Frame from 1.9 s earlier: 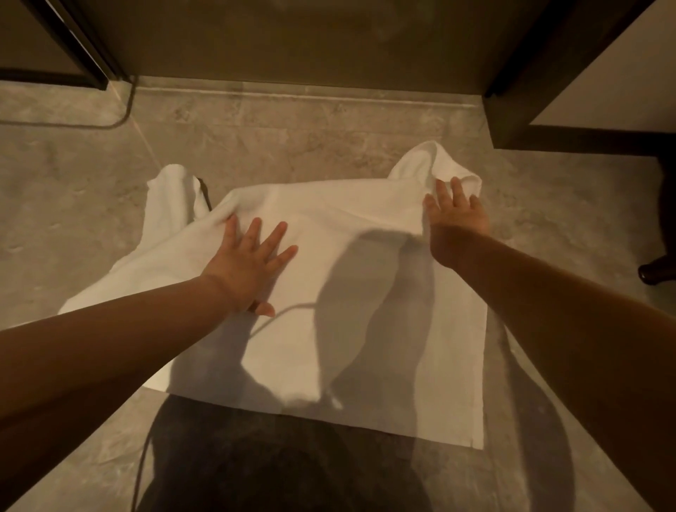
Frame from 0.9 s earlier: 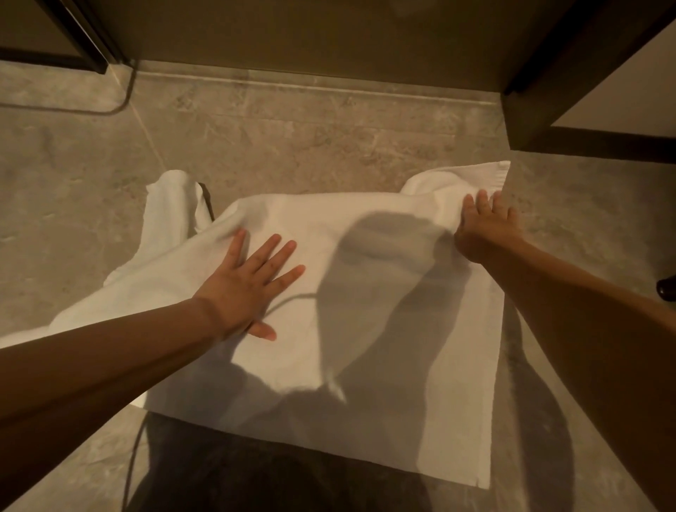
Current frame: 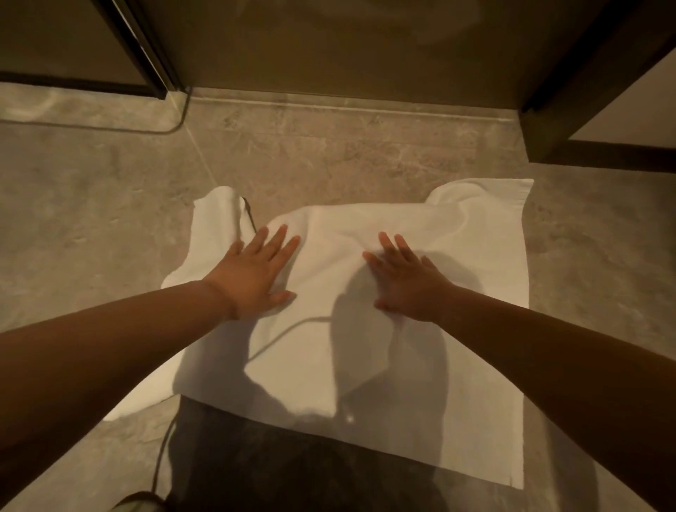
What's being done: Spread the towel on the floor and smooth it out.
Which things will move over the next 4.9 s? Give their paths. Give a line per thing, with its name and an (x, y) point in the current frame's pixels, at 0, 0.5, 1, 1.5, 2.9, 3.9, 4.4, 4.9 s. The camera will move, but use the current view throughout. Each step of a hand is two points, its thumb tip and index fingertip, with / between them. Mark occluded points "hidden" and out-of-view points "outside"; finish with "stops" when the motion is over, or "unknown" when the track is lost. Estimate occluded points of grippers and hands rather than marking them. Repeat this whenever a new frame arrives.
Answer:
white towel: (343, 322) (350, 330) (352, 331) (362, 330) (360, 328) (360, 327) (353, 317) (349, 319)
left hand: (295, 290)/(296, 233) (295, 293)/(306, 253) (250, 283)/(262, 258) (247, 267)/(249, 233) (257, 263)/(246, 213) (307, 286)/(317, 230) (299, 308)/(312, 237) (304, 303)/(303, 234)
right hand: (372, 301)/(366, 248) (406, 300)/(390, 250) (360, 319)/(360, 251) (380, 336)/(378, 270) (374, 365)/(364, 284) (441, 247)/(450, 234) (448, 217)/(451, 206) (396, 263)/(416, 221)

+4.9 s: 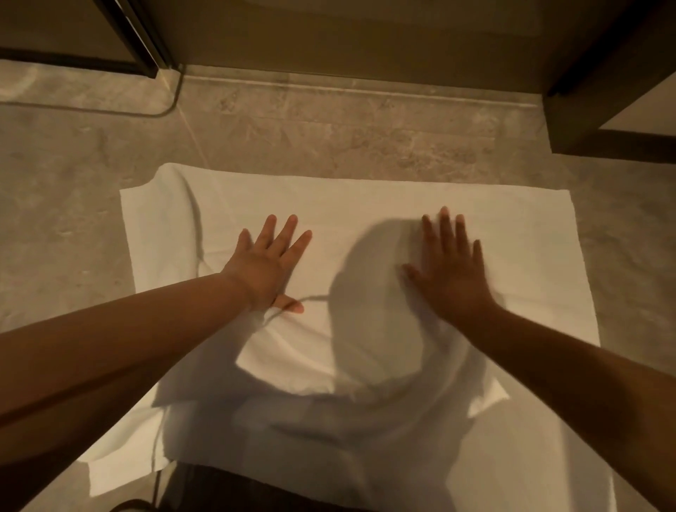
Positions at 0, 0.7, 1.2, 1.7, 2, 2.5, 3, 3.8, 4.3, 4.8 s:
white towel: (354, 322) (358, 308) (367, 283) (372, 283) (384, 285) (372, 284) (363, 278) (366, 285) (373, 295) (349, 294)
left hand: (306, 304)/(306, 229) (320, 272)/(307, 219) (337, 249)/(323, 200) (320, 236)/(313, 194) (229, 228)/(224, 188) (209, 257)/(204, 206) (170, 239)/(178, 192) (210, 317)/(227, 263) (215, 387)/(253, 308) (325, 386)/(372, 308)
right hand: (405, 263)/(428, 217) (394, 284)/(417, 239) (408, 263)/(428, 219) (372, 256)/(391, 216) (260, 297)/(268, 245) (268, 306)/(275, 253) (270, 335)/(271, 274) (326, 392)/(316, 323) (373, 414)/(353, 343) (443, 381)/(450, 304)

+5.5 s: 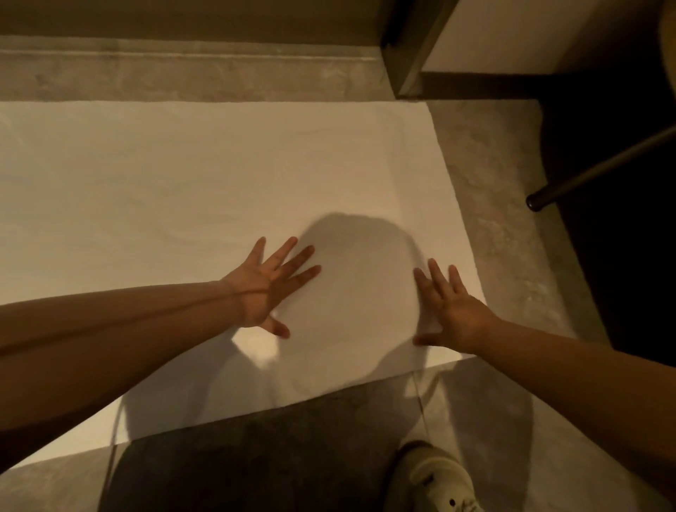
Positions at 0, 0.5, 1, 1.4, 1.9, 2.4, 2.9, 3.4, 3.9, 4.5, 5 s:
white towel: (206, 248) (214, 252) (222, 251) (216, 250) (223, 247) (229, 241) (216, 246) (204, 251) (208, 254) stops
left hand: (288, 332)/(317, 262) (219, 263)/(210, 208) (157, 265)/(122, 201) (148, 240)/(126, 191) (172, 226)/(150, 184) (200, 211)/(192, 172) (245, 201)/(234, 161) (246, 214)/(236, 174) (244, 223)/(235, 183) (243, 222)/(235, 182) (147, 194)/(148, 159)
right hand: (413, 342)/(419, 267) (316, 281)/(329, 218) (249, 276)/(258, 214) (237, 264)/(248, 205) (248, 226)/(262, 179) (221, 209)/(225, 165) (272, 169)/(281, 132) (338, 137)/(358, 112) (339, 143)/(359, 117) (299, 158)/(321, 122) (189, 197)/(195, 156)

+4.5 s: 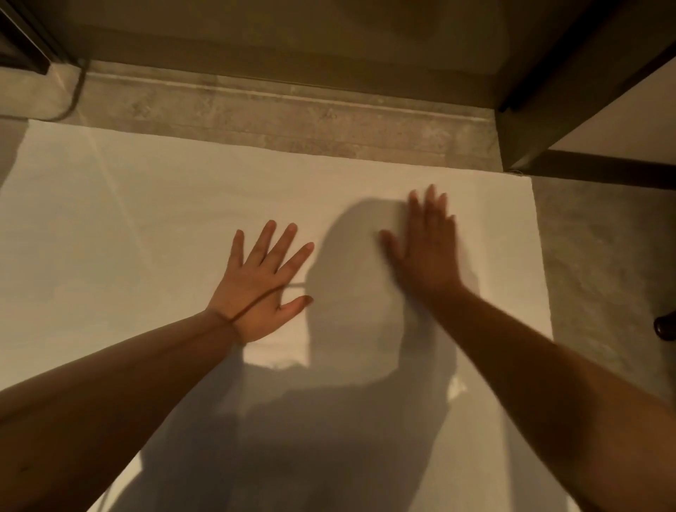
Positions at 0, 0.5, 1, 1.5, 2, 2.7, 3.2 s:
white towel: (264, 322) (268, 326) (269, 330) (273, 338) (248, 331) (270, 323) (279, 339)
left hand: (307, 294)/(307, 244) (213, 249)/(223, 207) (143, 204)/(143, 164) (202, 329)/(211, 274) (301, 384)/(312, 321) (377, 471)/(418, 427) (240, 392)/(251, 324)
right hand: (384, 231)/(416, 193) (255, 256)/(271, 210) (253, 256)/(272, 212) (268, 346)/(281, 295) (382, 370)/(403, 318) (481, 412)/(518, 369) (301, 371)/(324, 311)

